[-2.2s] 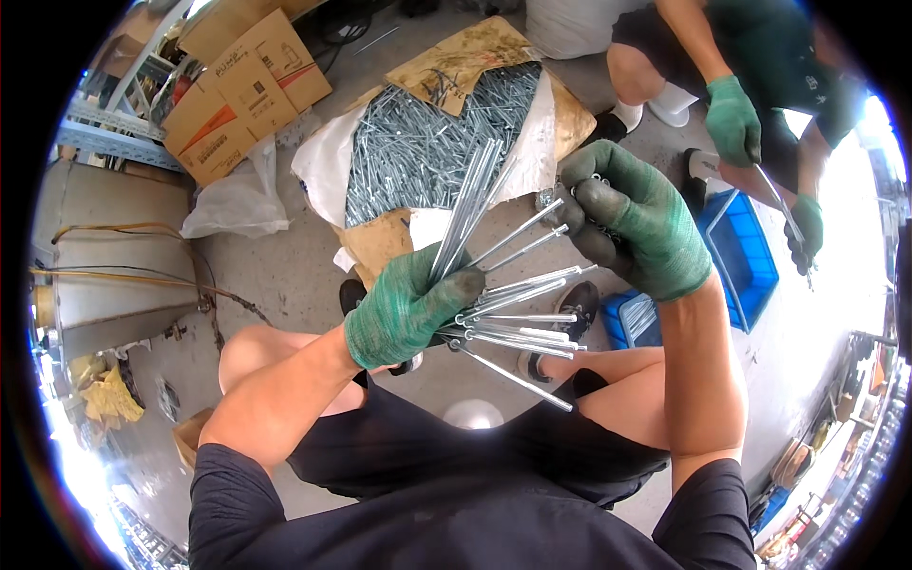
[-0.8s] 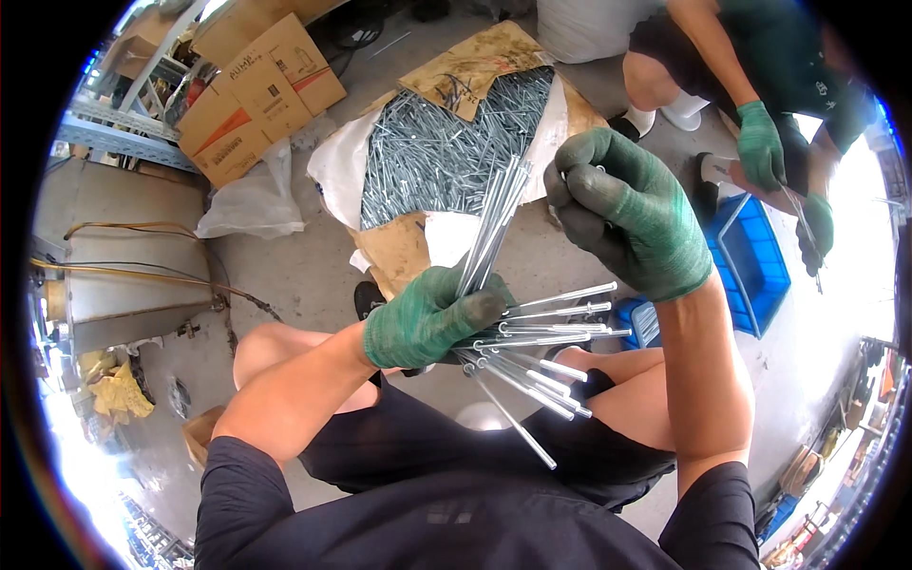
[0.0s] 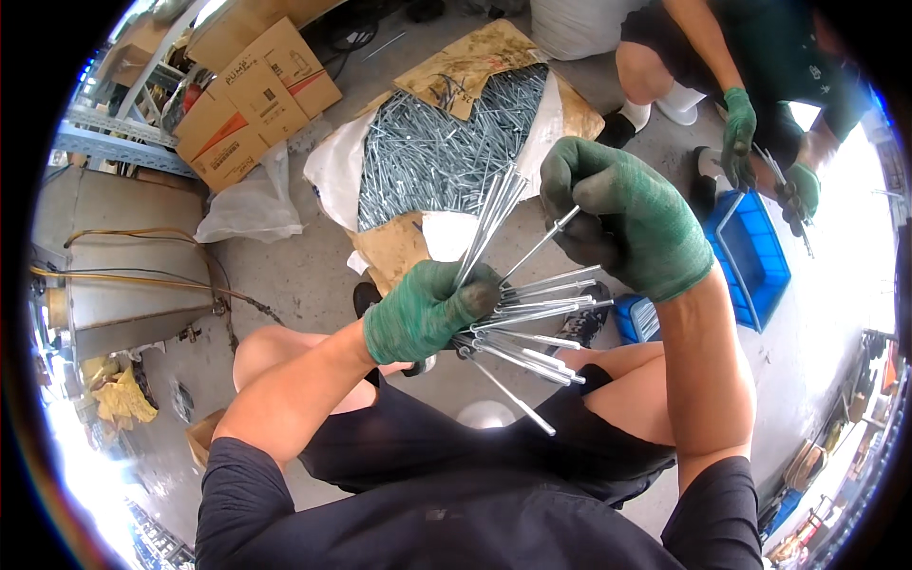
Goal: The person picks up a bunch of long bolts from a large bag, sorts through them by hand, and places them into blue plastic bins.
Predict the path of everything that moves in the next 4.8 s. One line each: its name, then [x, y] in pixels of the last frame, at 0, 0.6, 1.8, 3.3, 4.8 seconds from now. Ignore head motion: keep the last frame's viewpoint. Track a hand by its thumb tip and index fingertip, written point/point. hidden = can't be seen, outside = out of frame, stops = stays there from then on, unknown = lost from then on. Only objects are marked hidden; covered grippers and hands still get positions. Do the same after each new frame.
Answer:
bunch of long silver bolts: [504, 299] [492, 285] [501, 304] [504, 301] [511, 308]
left hand: [496, 291]/[497, 312] [480, 292]/[481, 314] [489, 299]/[508, 299] [494, 294]/[505, 289] [492, 286]/[512, 304]
right hand: [585, 193]/[557, 197] [579, 162]/[542, 207] [570, 212]/[533, 206] [584, 199]/[561, 201] [578, 190]/[556, 186]

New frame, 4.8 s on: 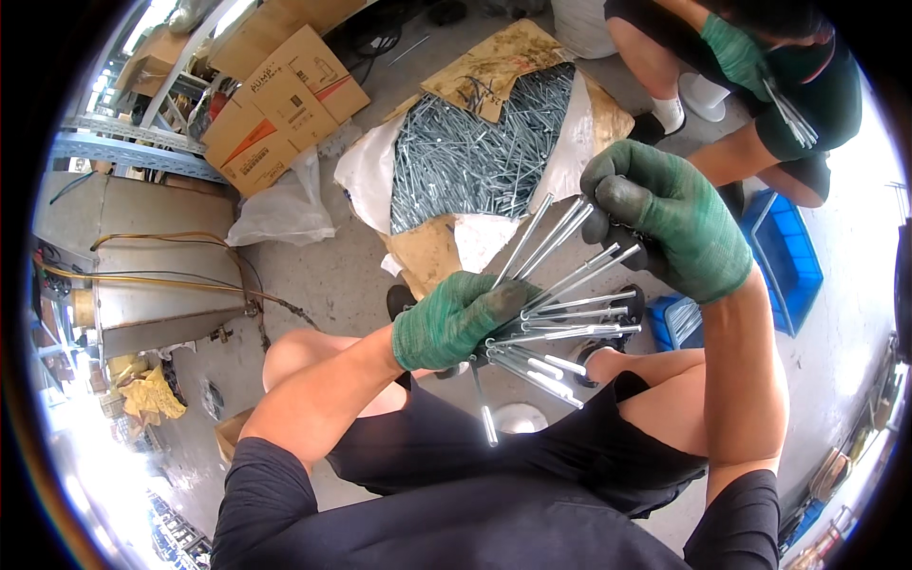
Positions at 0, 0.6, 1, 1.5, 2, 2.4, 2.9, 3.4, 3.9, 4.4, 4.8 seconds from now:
bunch of long silver bolts: [539, 311] [539, 308] [543, 306] [545, 320] [546, 322] [549, 321] [549, 326] [555, 348] [559, 345] [555, 335] [535, 298]
left hand: [518, 289]/[540, 307] [514, 300]/[535, 295] [524, 295]/[539, 304] [526, 310]/[545, 315] [523, 312]/[545, 308] [528, 312]/[547, 306] [527, 324]/[547, 313] [534, 327]/[551, 331] [535, 314]/[550, 337] [520, 311]/[533, 342] [490, 286]/[499, 310]
right hand: [603, 188]/[581, 185] [609, 192]/[581, 184] [618, 209]/[588, 190] [621, 228]/[585, 207] [633, 205]/[598, 210] [627, 216]/[587, 220] [586, 206]/[566, 199] [599, 231]/[567, 230] [604, 208]/[561, 206] [547, 260]/[519, 242] [565, 271]/[565, 272]

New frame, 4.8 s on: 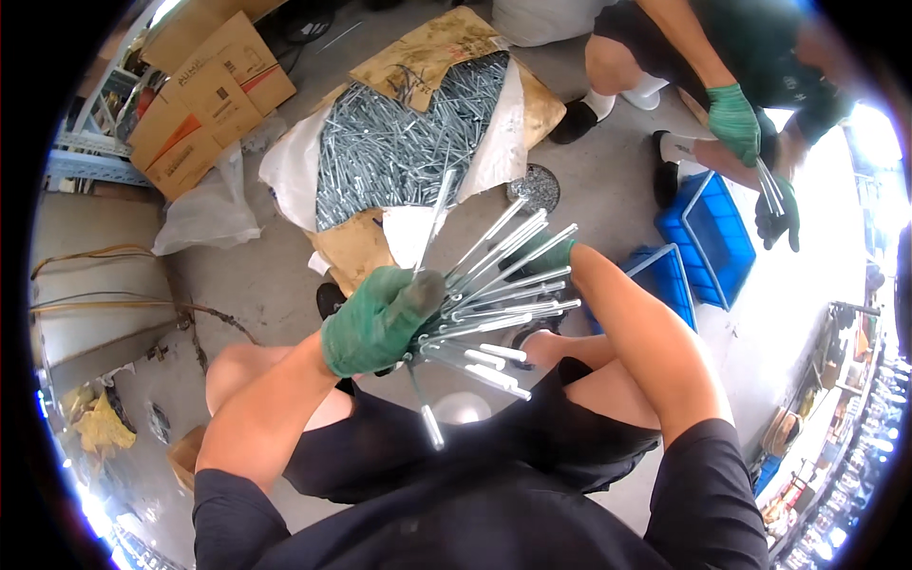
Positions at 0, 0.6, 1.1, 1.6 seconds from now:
bunch of long silver bolts: [473, 299] [425, 229] [413, 198] [438, 267]
left hand: [430, 294]/[437, 312] [387, 226]/[403, 231] [377, 219]/[404, 241] [398, 275]/[412, 279]
right hand: [496, 262]/[495, 263] [554, 182]/[548, 178] [534, 233]/[483, 152] [490, 236]/[491, 219]

